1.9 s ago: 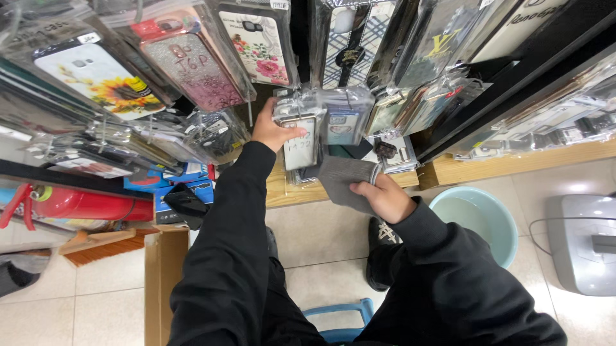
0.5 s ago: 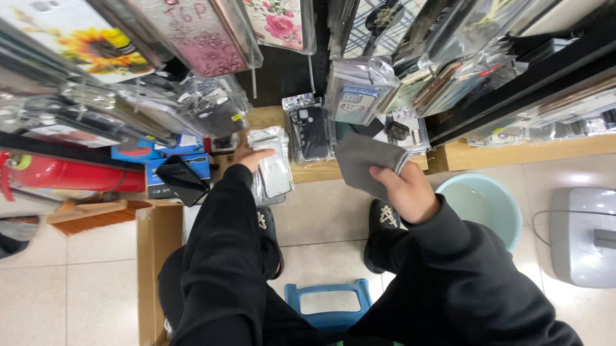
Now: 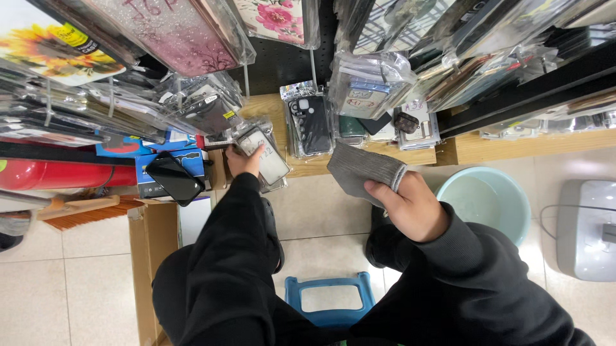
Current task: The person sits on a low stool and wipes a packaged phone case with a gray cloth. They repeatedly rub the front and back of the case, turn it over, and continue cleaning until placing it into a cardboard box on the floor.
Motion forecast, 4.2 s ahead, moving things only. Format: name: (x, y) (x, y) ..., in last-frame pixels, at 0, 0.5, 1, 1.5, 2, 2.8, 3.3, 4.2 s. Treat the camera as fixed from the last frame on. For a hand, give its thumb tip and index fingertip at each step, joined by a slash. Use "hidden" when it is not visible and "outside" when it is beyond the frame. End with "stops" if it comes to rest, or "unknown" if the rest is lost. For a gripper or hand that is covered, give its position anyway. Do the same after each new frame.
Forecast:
gray cloth: (362, 173) (371, 176) (378, 160) (377, 160) (350, 214) (369, 185) (364, 191) (362, 196)
packaged clear phone case marked M62 M22: (264, 157) (259, 159) (270, 174) (272, 164) (314, 172) (348, 133) (340, 144) (329, 151)
stack of packaged clear phone cases: (260, 152) (272, 162) (277, 171) stops
packaged black phone case with yellow sticker: (212, 112) (212, 112) (212, 112) (212, 112) (212, 112) (221, 176) (212, 131) (215, 107)
left hand: (265, 145)/(231, 146) (257, 154)/(244, 153) (271, 171)/(257, 167) (273, 162)/(260, 148) (320, 188)/(310, 171) (207, 174)/(206, 171) (196, 113)/(178, 104) (190, 92)/(169, 84)
right hand: (367, 175)/(361, 169) (364, 170)/(371, 174) (386, 165)/(385, 156) (384, 157)/(389, 153) (350, 197)/(344, 183) (378, 167)/(381, 155) (363, 176)/(370, 169) (363, 179)/(362, 170)

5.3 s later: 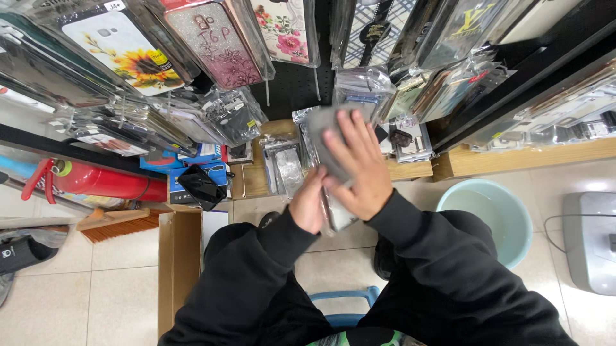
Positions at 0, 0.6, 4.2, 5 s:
gray cloth: (329, 139) (306, 193) (354, 169) (307, 192)
packaged clear phone case marked M62 M22: (332, 192) (288, 143) (328, 144) (283, 142)
left hand: (331, 158)/(341, 150) (269, 146)/(304, 132) (251, 322)/(226, 298) (280, 155)/(298, 146)
right hand: (322, 178)/(323, 129) (300, 247)/(284, 206) (356, 181)/(344, 147) (302, 248)/(286, 209)

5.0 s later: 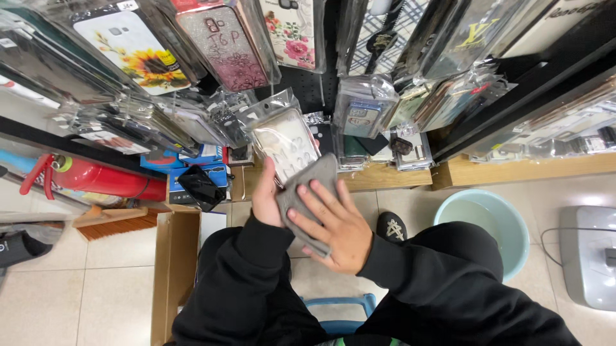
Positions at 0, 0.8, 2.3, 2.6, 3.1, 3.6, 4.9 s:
gray cloth: (308, 197) (325, 177) (307, 210) (305, 219) (337, 172) (314, 206) (326, 215)
packaged clear phone case marked M62 M22: (286, 146) (317, 200) (292, 156) (257, 154) (335, 220) (307, 156) (265, 160)
left hand: (282, 160)/(300, 151) (311, 165)/(325, 154) (275, 165)/(301, 146) (228, 153)/(250, 127) (315, 186)/(332, 172) (283, 170)/(308, 155) (232, 151)/(252, 124)
right hand: (301, 252)/(287, 213) (317, 222)/(310, 175) (306, 264)/(286, 219) (322, 252)/(291, 226) (323, 215)/(315, 162) (306, 258)/(289, 213) (349, 181)/(333, 185)

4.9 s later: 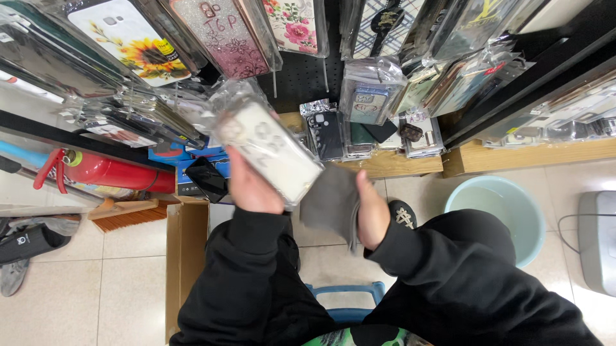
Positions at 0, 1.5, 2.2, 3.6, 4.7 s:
gray cloth: (330, 204) (332, 201) (376, 156) (373, 153) (370, 161)
packaged clear phone case marked M62 M22: (267, 149) (266, 135) (342, 179) (328, 171) (336, 175)
left hand: (232, 140)/(252, 112) (285, 150)/(273, 128) (333, 189)/(335, 151) (314, 168)/(324, 133) (332, 167)/(332, 135)
right hand: (354, 169)/(337, 173) (343, 165)/(348, 179) (377, 169)/(366, 126) (395, 161)/(383, 143) (394, 162)/(361, 113)

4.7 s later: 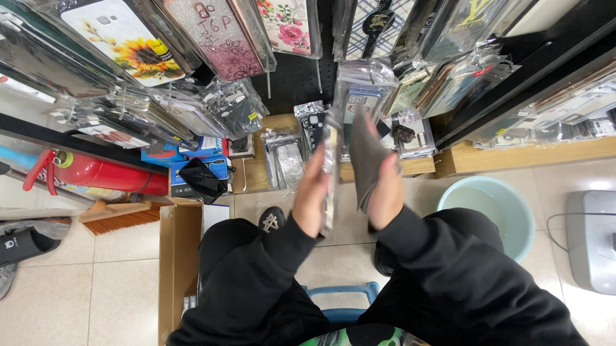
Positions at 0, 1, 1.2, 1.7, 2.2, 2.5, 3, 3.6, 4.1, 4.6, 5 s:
gray cloth: (364, 159) (369, 140) (373, 151) (317, 198) (370, 136) (385, 136) (303, 195) (314, 188) (355, 171) (368, 157) (336, 194)
packaged clear phone case marked M62 M22: (330, 173) (357, 198) (320, 167) (320, 141) (362, 200) (338, 171) (286, 138) (283, 139) (287, 147) (303, 169) (273, 156)
left hand: (327, 165)/(327, 134) (359, 198)/(363, 166) (302, 155)/(324, 138) (296, 159)/(314, 141) (364, 208)/(363, 166) (328, 181)/(333, 143) (265, 150)/(289, 130) (261, 154)/(285, 128) (319, 174)/(304, 145) (336, 189)/(321, 162) (314, 168)/(299, 141)
right hand: (387, 159)/(355, 112) (405, 136)/(369, 110) (400, 149)/(358, 104) (310, 219)/(299, 171) (385, 134)/(363, 105) (407, 121)/(402, 123) (303, 244)/(280, 211) (317, 233)/(294, 203) (389, 150)/(372, 143) (387, 150)/(368, 139) (335, 171)/(324, 169)

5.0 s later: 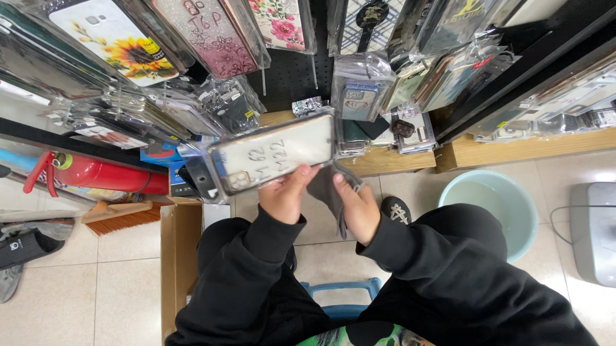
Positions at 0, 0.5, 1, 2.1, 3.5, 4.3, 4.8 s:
gray cloth: (332, 192) (367, 154) (329, 191) (370, 143) (323, 182) (346, 176) (317, 176)
packaged clear phone case marked M62 M22: (268, 156) (306, 167) (253, 137) (334, 178) (319, 232) (325, 210) (323, 229)
left hand: (309, 166)/(294, 140) (332, 182)/(317, 157) (275, 155)/(254, 129) (323, 179)/(340, 148) (340, 199)/(341, 180) (322, 209)/(325, 173) (324, 198)/(325, 152)
right hand: (331, 168)/(320, 167) (371, 137)/(357, 119) (327, 152)/(345, 170) (383, 141)/(357, 108) (327, 238)/(295, 201) (362, 192)/(331, 170) (324, 231)/(297, 180)

